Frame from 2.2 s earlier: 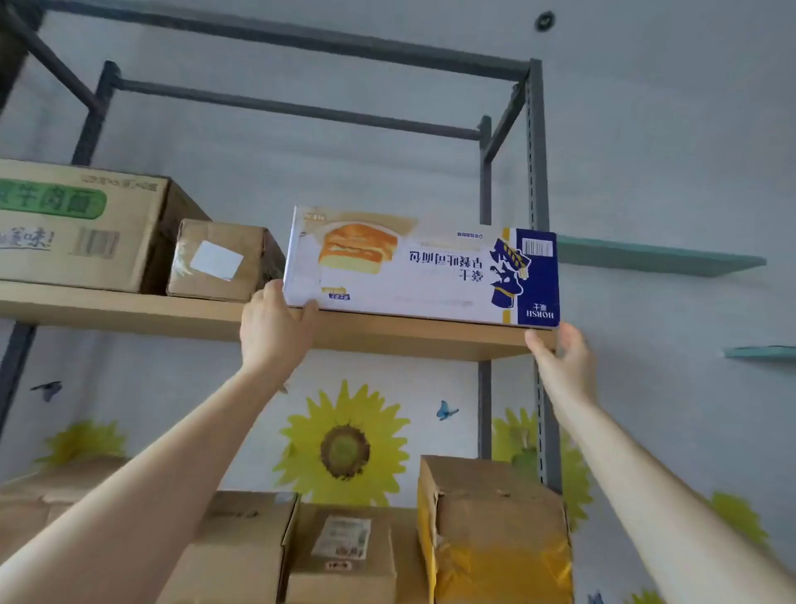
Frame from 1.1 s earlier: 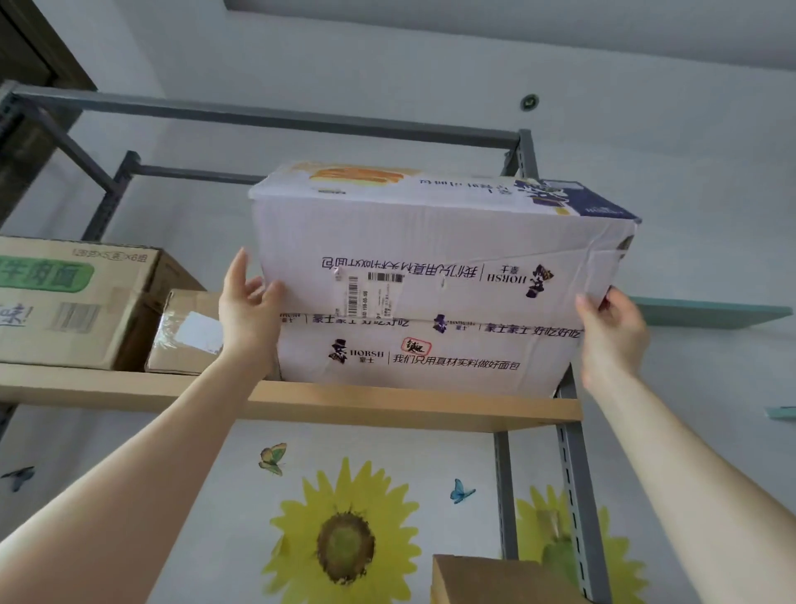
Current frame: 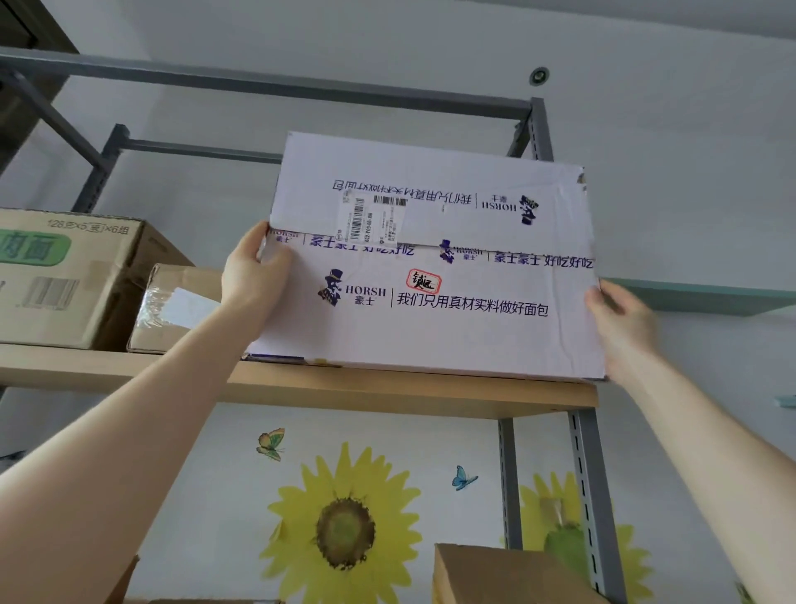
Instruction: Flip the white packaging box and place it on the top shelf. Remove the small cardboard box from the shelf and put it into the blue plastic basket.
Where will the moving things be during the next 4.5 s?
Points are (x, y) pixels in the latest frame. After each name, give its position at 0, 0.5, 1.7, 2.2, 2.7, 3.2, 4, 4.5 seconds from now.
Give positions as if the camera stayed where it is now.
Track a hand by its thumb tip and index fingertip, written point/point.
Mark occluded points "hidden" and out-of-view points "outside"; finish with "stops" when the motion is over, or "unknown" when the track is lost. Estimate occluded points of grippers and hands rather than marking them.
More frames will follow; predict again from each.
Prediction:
white and blue bread box: (427, 259) (428, 263) (431, 318) (410, 316) stops
small taped oblong cardboard box: (182, 311) (182, 311) (182, 311) (164, 312) (156, 304) (56, 308) (15, 375) (76, 427)
left hand: (283, 244)/(282, 215) (303, 310)/(275, 300) (303, 336)/(280, 327) (145, 310)/(134, 308) (156, 315)/(152, 313) (45, 324)/(50, 306) outside/(10, 382) outside/(24, 465)
right hand: (591, 284)/(596, 276) (568, 353)/(574, 334) (578, 358)/(588, 341) (235, 323)/(256, 299) (205, 311)/(246, 298) (150, 305)/(153, 324) (53, 421)/(126, 429) (186, 480)/(171, 466)

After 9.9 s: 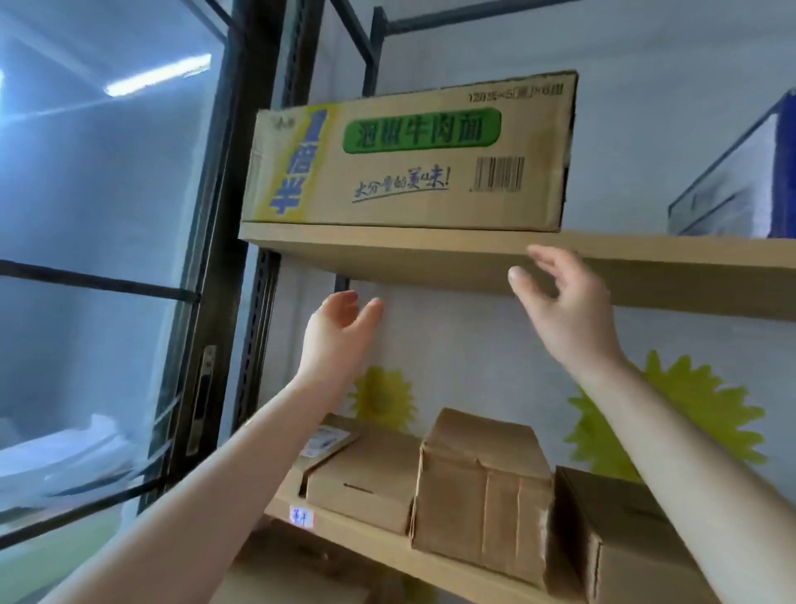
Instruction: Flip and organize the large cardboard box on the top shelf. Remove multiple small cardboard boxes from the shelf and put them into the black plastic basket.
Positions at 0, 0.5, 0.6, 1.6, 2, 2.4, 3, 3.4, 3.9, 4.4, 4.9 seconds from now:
large instant noodle carton: (404, 159) (365, 160) (357, 160) (188, 123) (180, 154) (156, 145) (197, 66) (272, 140) (286, 165) (259, 235) (259, 235)
flat cardboard box with white label: (313, 451) (313, 451) (313, 451) (313, 451) (313, 451) (313, 451) (313, 451) (313, 451) (313, 451) (313, 451) (289, 447)
left hand: (377, 297)/(365, 291) (267, 196)/(254, 205) (261, 191)/(253, 203) (156, 271)/(138, 269) (153, 375)/(123, 331) (148, 360)/(119, 327) (169, 186)/(153, 173) (229, 194)/(216, 184) (254, 207)/(240, 199) (236, 270)/(232, 255) (256, 434)/(230, 459)
right hand: (510, 270)/(520, 248) (522, 196)/(574, 182) (522, 188)/(566, 185) (468, 319)/(558, 333) (477, 462)/(572, 451) (497, 450)/(598, 442) (574, 168)/(638, 128) (533, 196)/(579, 167) (513, 224)/(568, 196) (463, 269)/(500, 252) (279, 459)/(309, 460)

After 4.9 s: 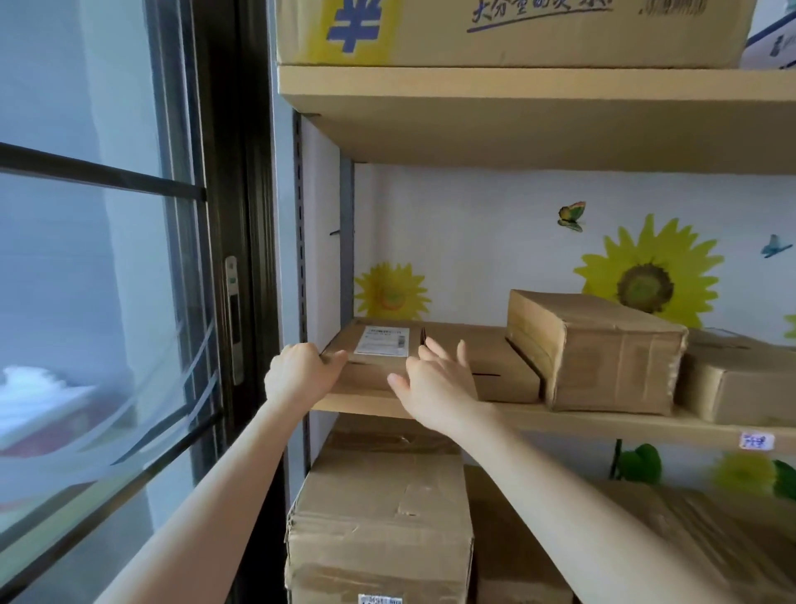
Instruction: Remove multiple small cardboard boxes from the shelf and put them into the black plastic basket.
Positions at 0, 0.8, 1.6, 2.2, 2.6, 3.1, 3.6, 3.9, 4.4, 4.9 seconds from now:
flat cardboard box with white label: (373, 356) (355, 351) (354, 357) (346, 356) stops
flat cardboard mailer with red-marked label and sticker: (488, 362) (488, 362) (488, 362) (469, 361) (466, 356) (478, 321) (474, 322) (523, 377) outside hidden
left hand: (343, 349)/(321, 380) (299, 420)/(285, 398) (311, 350)/(304, 366) (445, 368)/(428, 382) (438, 349)/(445, 365) (467, 358)/(453, 355) (429, 361)/(427, 337) (475, 428)/(468, 394) outside unknown
right hand: (394, 368)/(409, 364) (394, 414)/(405, 380) (390, 366)/(390, 369) (472, 386)/(483, 361) (467, 384)/(469, 338) (509, 342)/(511, 333) (517, 357)/(534, 334) (601, 458)/(613, 431) outside unknown

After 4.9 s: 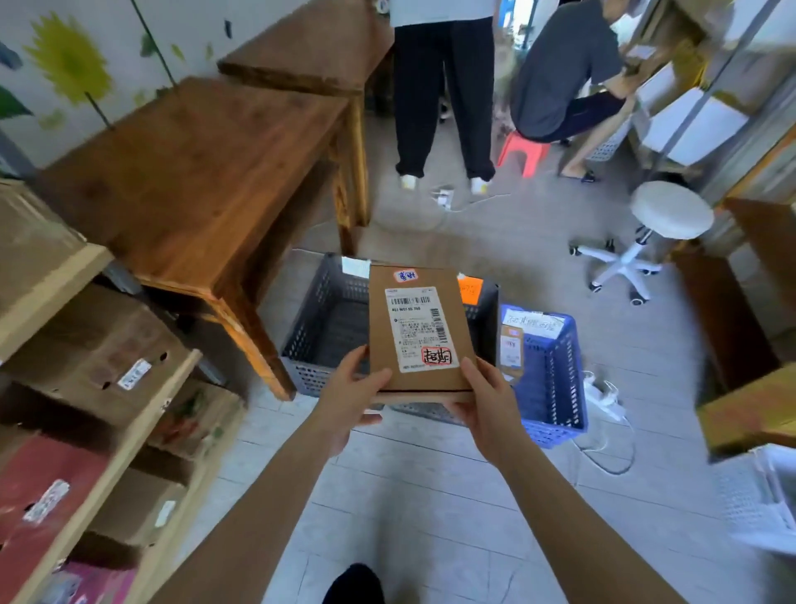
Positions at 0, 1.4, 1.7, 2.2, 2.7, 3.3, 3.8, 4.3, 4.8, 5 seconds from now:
left hand: (392, 366)/(375, 343) (415, 339)/(411, 347) (418, 308)/(420, 318) (331, 239)/(346, 252) outside unknown
right hand: (461, 359)/(460, 355) (441, 338)/(439, 339) (435, 305)/(438, 310) (355, 217)/(351, 222) outside unknown

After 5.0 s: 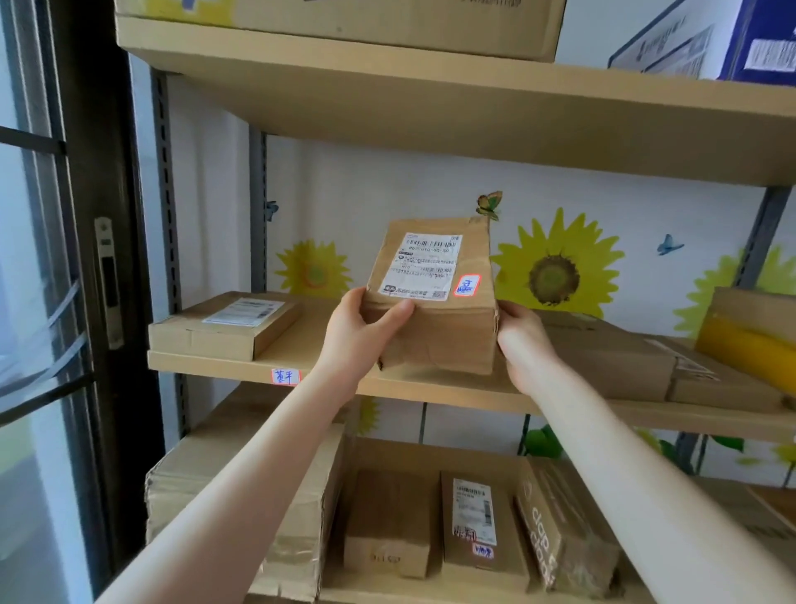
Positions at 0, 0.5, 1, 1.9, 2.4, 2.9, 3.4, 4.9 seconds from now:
worn chunky taped cardboard box: (432, 295) (446, 329) (441, 328) (441, 328) (441, 328) (441, 328) hidden hidden
square cardboard box with printed logo: (603, 357) (603, 357) (603, 357) (676, 293) (659, 316) (744, 357) outside outside
left hand: (409, 299)/(390, 288) (401, 318)/(403, 317) (523, 336)/(524, 317) (635, 301)/(637, 292) (626, 344)/(582, 311) (630, 377)/(638, 382) outside outside
right hand: (483, 305)/(465, 307) (514, 309)/(492, 320) (666, 322)/(648, 321) (723, 286)/(657, 308) (716, 346)/(699, 323) outside outside unknown

